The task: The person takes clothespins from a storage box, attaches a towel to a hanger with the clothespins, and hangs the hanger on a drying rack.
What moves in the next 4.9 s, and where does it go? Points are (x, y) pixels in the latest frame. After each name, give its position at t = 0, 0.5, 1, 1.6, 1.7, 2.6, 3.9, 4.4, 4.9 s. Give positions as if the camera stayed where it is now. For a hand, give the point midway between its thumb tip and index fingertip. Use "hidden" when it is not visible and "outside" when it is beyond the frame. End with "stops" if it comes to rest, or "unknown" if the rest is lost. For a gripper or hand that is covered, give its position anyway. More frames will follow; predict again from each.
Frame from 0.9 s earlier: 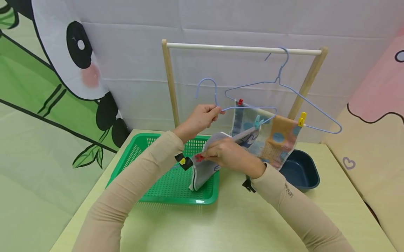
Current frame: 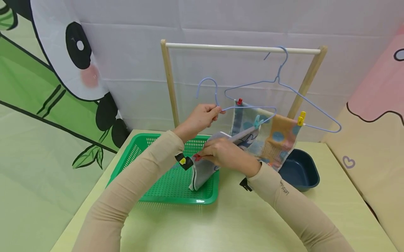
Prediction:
blue wire hanger: (222, 110) (222, 110) (223, 110) (223, 110) (223, 110) (217, 108) (207, 109) stops
grey towel with dragon print: (209, 165) (208, 166) (208, 166) (208, 166) (208, 166) (208, 158) (201, 156) stops
red clothespin: (198, 157) (196, 158) (197, 154) (196, 153) (196, 153) (186, 144) (173, 139) (169, 137) (171, 135)
light blue clothespin: (258, 122) (257, 122) (257, 122) (257, 122) (257, 122) (251, 121) (240, 128) (239, 135) (241, 134)
left hand: (213, 114) (212, 115) (213, 115) (215, 114) (215, 114) (208, 111) (198, 112) (195, 111) (194, 110)
right hand: (195, 158) (193, 158) (191, 154) (191, 153) (191, 153) (208, 146) (242, 122) (243, 125) (246, 125)

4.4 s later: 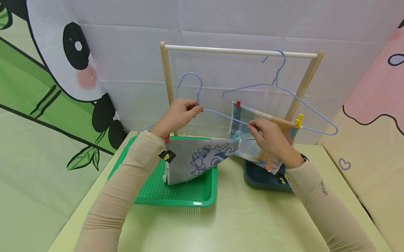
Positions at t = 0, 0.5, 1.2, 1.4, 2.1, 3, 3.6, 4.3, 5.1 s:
blue wire hanger: (204, 110) (203, 109) (206, 99) (209, 95) (225, 78) (234, 73) (234, 72) (229, 78) (225, 84)
grey towel with dragon print: (196, 157) (198, 157) (204, 152) (207, 149) (218, 139) (226, 135) (227, 135) (226, 138) (225, 141)
red clothespin: (167, 139) (169, 137) (174, 129) (177, 125) (188, 112) (198, 105) (199, 105) (197, 107) (198, 111)
light blue clothespin: (237, 137) (239, 136) (245, 130) (248, 126) (261, 115) (269, 110) (268, 110) (261, 113) (258, 119)
left hand: (194, 113) (193, 112) (192, 105) (190, 103) (192, 88) (201, 82) (202, 82) (199, 87) (198, 91)
right hand: (242, 127) (244, 127) (251, 120) (255, 117) (270, 104) (278, 99) (277, 101) (270, 103) (265, 109)

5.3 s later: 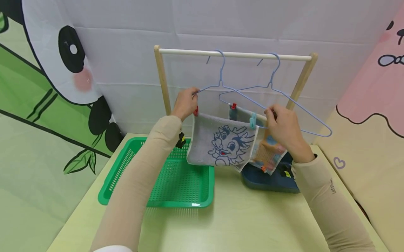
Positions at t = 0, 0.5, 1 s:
left hand: (193, 93) (191, 93) (185, 107)
right hand: (260, 112) (259, 116) (260, 124)

